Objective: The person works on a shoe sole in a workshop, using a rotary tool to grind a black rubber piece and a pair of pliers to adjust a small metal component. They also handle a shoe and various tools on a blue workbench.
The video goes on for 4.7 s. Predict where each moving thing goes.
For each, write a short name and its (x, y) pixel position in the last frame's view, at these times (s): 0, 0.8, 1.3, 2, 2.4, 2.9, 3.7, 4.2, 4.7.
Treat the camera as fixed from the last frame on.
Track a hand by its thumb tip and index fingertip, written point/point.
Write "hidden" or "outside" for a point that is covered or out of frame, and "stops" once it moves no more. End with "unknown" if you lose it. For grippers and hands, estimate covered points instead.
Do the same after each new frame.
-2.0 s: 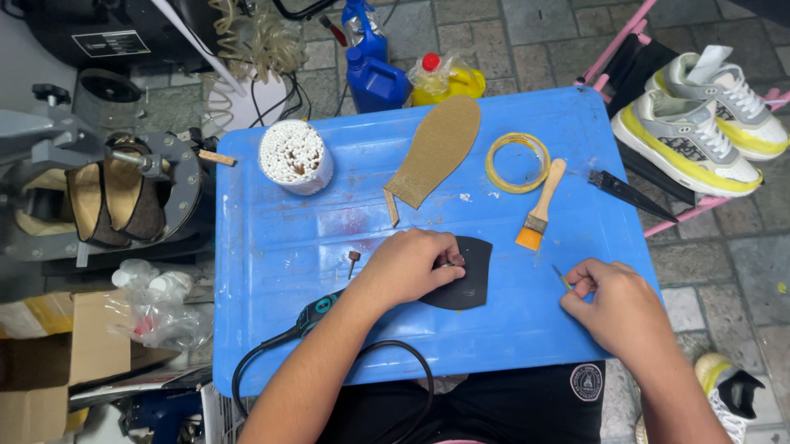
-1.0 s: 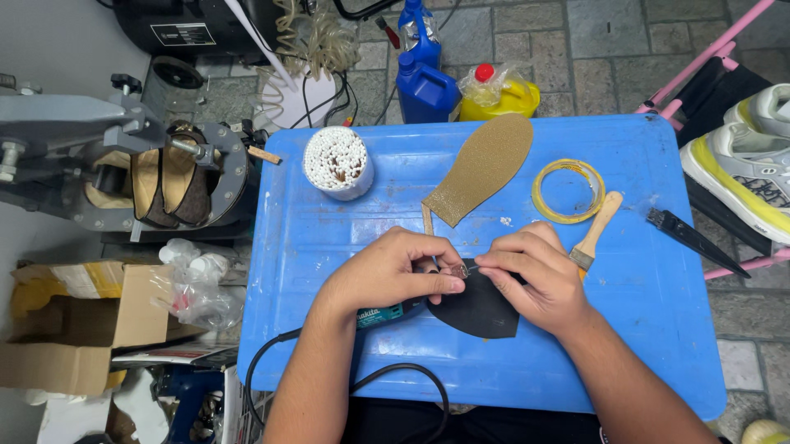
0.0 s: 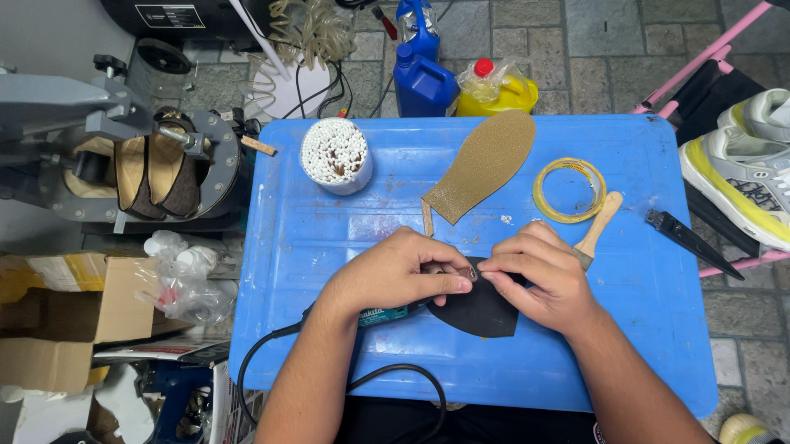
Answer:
small yellow craft knife: hidden hidden hidden (504, 278) hidden hidden (543, 268) (537, 273) (531, 277)
left hand: (468, 292)/(474, 283) (480, 288)/(469, 284) (481, 290)/(459, 272) (477, 286)/(467, 284) (477, 292)/(468, 279) (477, 292)/(469, 285) (486, 295)/(467, 272) stops
right hand: (486, 276)/(487, 264) (486, 277)/(491, 267) (484, 276)/(489, 264) (484, 276)/(488, 265) (489, 278)/(489, 268) (490, 279)/(489, 270) (512, 273)/(505, 266) (501, 284)/(494, 282) (499, 282)/(494, 282)

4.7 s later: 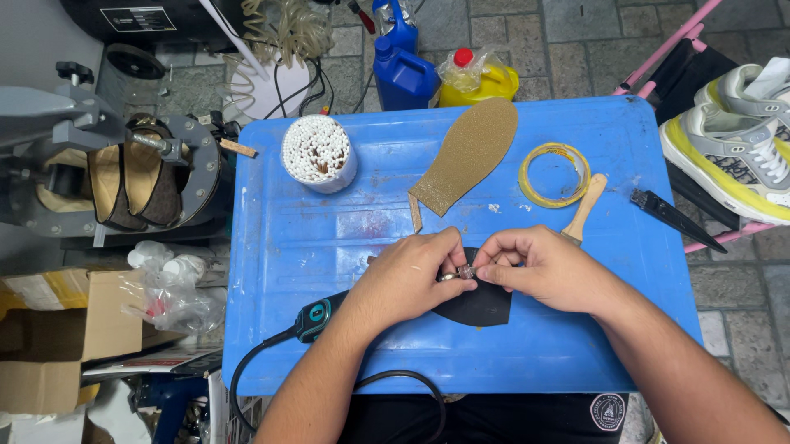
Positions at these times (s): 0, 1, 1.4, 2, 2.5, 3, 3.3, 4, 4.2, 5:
teal and black rotary tool: (373, 298) (374, 301) (373, 302) (375, 305) (383, 300) (394, 294) (393, 303) (389, 290) (396, 297) (394, 296)
small yellow craft knife: (513, 266) (510, 272) (516, 283) (515, 279) (505, 275) (520, 270) (522, 265) (517, 258) (519, 258) (527, 275)
left hand: (473, 291)/(453, 266) (479, 303)/(461, 284) (477, 305)/(461, 284) (446, 308)/(467, 281) (439, 320)/(467, 270) (436, 314)/(434, 273) (434, 305)/(435, 269) (435, 282)/(433, 268) (440, 283)/(451, 267) (413, 285)/(443, 271)
right hand: (482, 273)/(478, 274) (490, 285)/(485, 276) (489, 286)/(486, 284) (489, 288)/(485, 278) (477, 278)/(471, 270) (485, 279)/(481, 265) (491, 268)/(485, 256) (485, 267)/(479, 252) (489, 265)/(480, 246) (497, 288)/(493, 258)

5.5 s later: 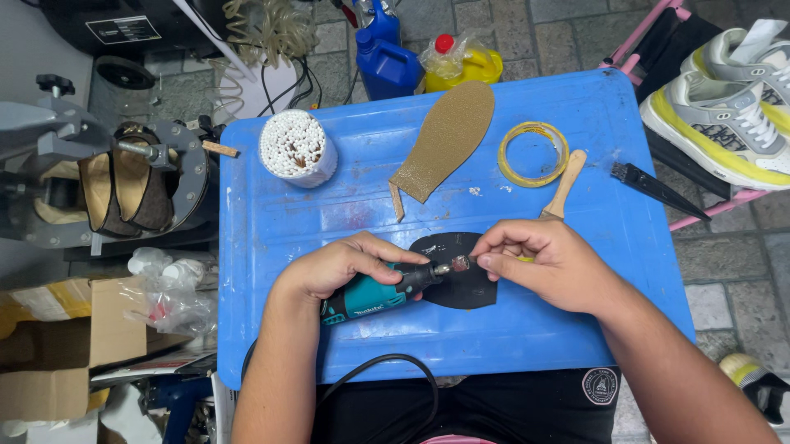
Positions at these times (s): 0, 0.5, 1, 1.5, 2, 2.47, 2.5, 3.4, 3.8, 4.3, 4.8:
small yellow craft knife: (520, 258) (511, 264) (516, 271) (515, 268) (519, 267) (517, 262) (516, 262) (523, 271) (524, 285) stops
left hand: (395, 280)/(426, 265) (398, 283)/(428, 265) (414, 307)/(441, 267) (420, 307)/(444, 261) (430, 307)/(445, 260) (425, 305)/(445, 258) (424, 305)/(445, 257) (419, 312)/(447, 267) (425, 317)/(446, 268) (433, 315)/(450, 270) (433, 317)/(452, 271)
right hand: (486, 264)/(476, 261) (486, 262)/(477, 263) (492, 259)/(491, 269) (490, 259)/(486, 267) (494, 267)/(487, 271) (492, 270)/(487, 261) (493, 270)/(487, 260) (497, 273)/(488, 266) (498, 265)/(495, 274) stops

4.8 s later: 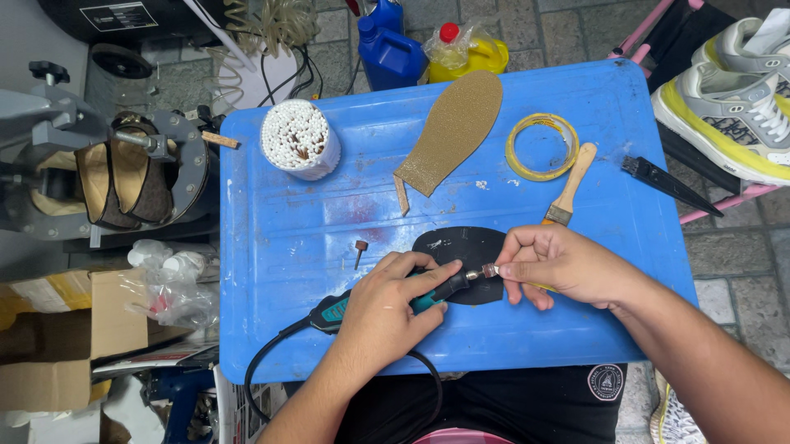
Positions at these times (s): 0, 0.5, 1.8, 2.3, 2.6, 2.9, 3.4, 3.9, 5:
small yellow craft knife: (533, 281) (532, 270) (539, 281) (538, 279) (540, 282) (538, 277) (536, 275) hidden (525, 260)
right hand: (503, 268)/(502, 273) (507, 276)/(501, 274) (513, 265)/(502, 269) (511, 262)/(505, 266) (511, 269)/(505, 274) (513, 275)/(503, 275) (507, 277)/(495, 267) (504, 276)/(497, 262) (501, 259)/(495, 258)

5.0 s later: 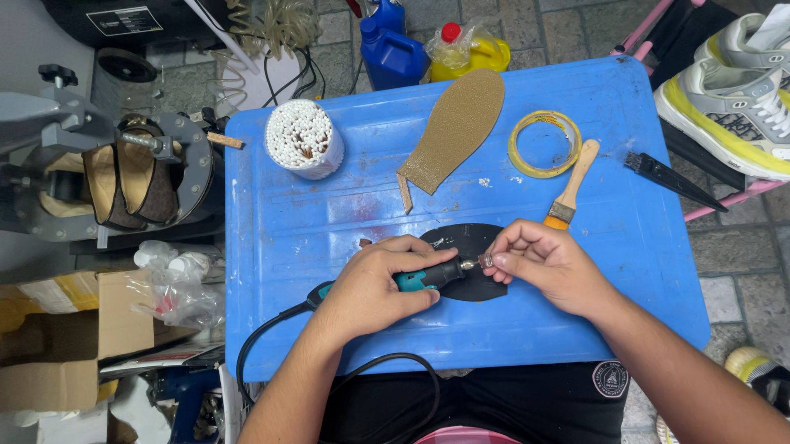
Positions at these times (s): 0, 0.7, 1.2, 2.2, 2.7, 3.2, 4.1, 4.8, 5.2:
teal and black rotary tool: (389, 285) (390, 288) (389, 287) (381, 282) (389, 264) (390, 264) (384, 262) stops
small yellow craft knife: (525, 257) (526, 261) (526, 259) (514, 257) (505, 260) stops
left hand: (434, 303)/(457, 251) (439, 305)/(461, 258) (438, 305)/(460, 256) (427, 297)/(449, 250) (429, 268)/(450, 227) (422, 269)/(442, 226) stops
right hand: (500, 256)/(495, 256) (497, 272)/(499, 271) (502, 270)/(501, 265) (490, 262)/(491, 256) (495, 232)/(493, 225) (489, 225)/(485, 216) (479, 224)/(478, 214) (475, 218)/(472, 212) (487, 219)/(481, 217)

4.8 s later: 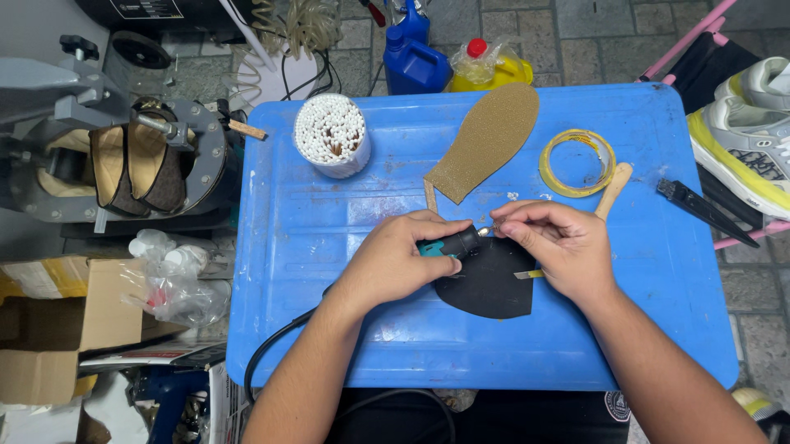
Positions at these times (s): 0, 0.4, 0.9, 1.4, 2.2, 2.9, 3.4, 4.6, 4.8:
left hand: (456, 272)/(471, 227) (456, 277)/(476, 231) (464, 289)/(484, 243) stops
right hand: (511, 228)/(509, 222) (524, 230)/(518, 227) (524, 239)/(520, 244) (522, 253)/(519, 250) (525, 245)/(523, 245) (526, 243)/(524, 246) (530, 254)/(525, 253) (522, 239)/(522, 246) (522, 242)/(523, 248)

